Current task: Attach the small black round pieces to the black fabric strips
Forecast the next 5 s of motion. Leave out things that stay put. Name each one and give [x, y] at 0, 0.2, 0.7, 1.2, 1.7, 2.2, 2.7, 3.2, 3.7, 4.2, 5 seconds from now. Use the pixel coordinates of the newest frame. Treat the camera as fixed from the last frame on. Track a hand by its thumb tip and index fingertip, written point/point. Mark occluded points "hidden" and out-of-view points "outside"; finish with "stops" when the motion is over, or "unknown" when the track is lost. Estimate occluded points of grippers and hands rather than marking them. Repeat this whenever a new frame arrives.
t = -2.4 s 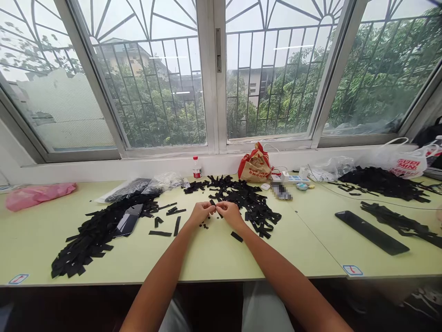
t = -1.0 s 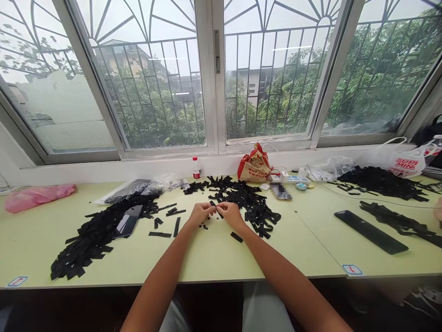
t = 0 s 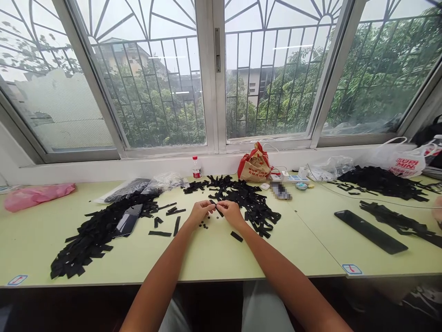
left hand: [215, 205]/[214, 210] [215, 204]/[214, 208] [213, 203]/[214, 207] [213, 202]/[213, 205] [214, 201]/[214, 201] [215, 203]/[215, 204] [214, 202]/[214, 205] [214, 203]/[213, 202] [214, 203]/[213, 199] [214, 203]/[213, 197] [213, 209]/[213, 203]

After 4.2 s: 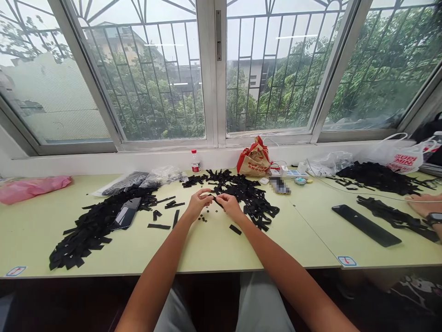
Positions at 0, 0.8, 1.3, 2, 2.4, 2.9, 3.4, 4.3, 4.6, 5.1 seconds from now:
left hand: [213, 197]/[212, 191] [212, 204]/[212, 197] [209, 207]/[209, 209] [211, 206]/[214, 208] [213, 204]/[213, 208] [217, 201]/[215, 207] [216, 200]/[215, 205] [215, 199]/[214, 204] [215, 199]/[214, 203] [215, 197]/[213, 200]

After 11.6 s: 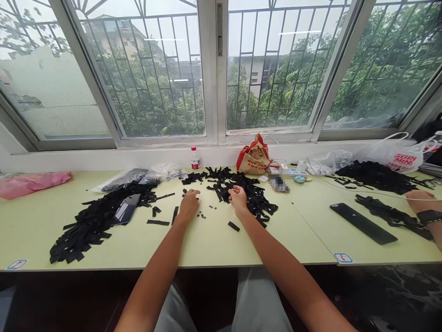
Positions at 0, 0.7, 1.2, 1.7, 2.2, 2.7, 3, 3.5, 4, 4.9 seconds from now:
black fabric strip: [189, 194] [208, 196] [216, 198] [221, 198] [220, 199] [219, 202] [219, 201] [218, 199] stops
small black round piece: hidden hidden hidden hidden [207, 211] [209, 201] [209, 198] [212, 196] [211, 196] hidden
left hand: [194, 199]/[201, 193] [208, 189]/[209, 194] [210, 193]/[211, 198] [205, 207]/[199, 210] [208, 211]/[205, 212] [209, 201]/[208, 204] [210, 195]/[209, 198] [213, 197]/[212, 194] [213, 198]/[213, 196] [213, 199]/[213, 201]
right hand: [230, 190]/[233, 187] [215, 194]/[214, 191] [216, 196]/[215, 196] [219, 193]/[221, 197] [218, 194]/[219, 198] [216, 196]/[216, 199] stops

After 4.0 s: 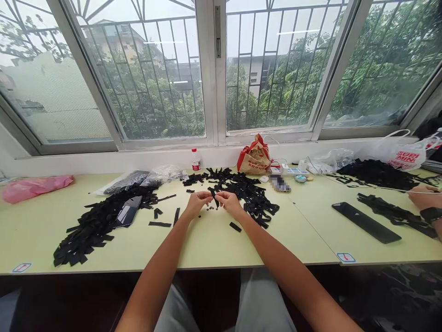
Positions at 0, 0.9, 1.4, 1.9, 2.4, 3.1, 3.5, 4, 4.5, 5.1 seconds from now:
left hand: [214, 198]/[214, 197] [214, 200]/[214, 201] [215, 198]/[214, 197] [213, 197]/[212, 199] [213, 198]/[211, 202] [214, 197]/[212, 201] [216, 199]/[212, 204] [211, 199]/[212, 200] [213, 208]/[214, 209] [212, 200]/[213, 202]

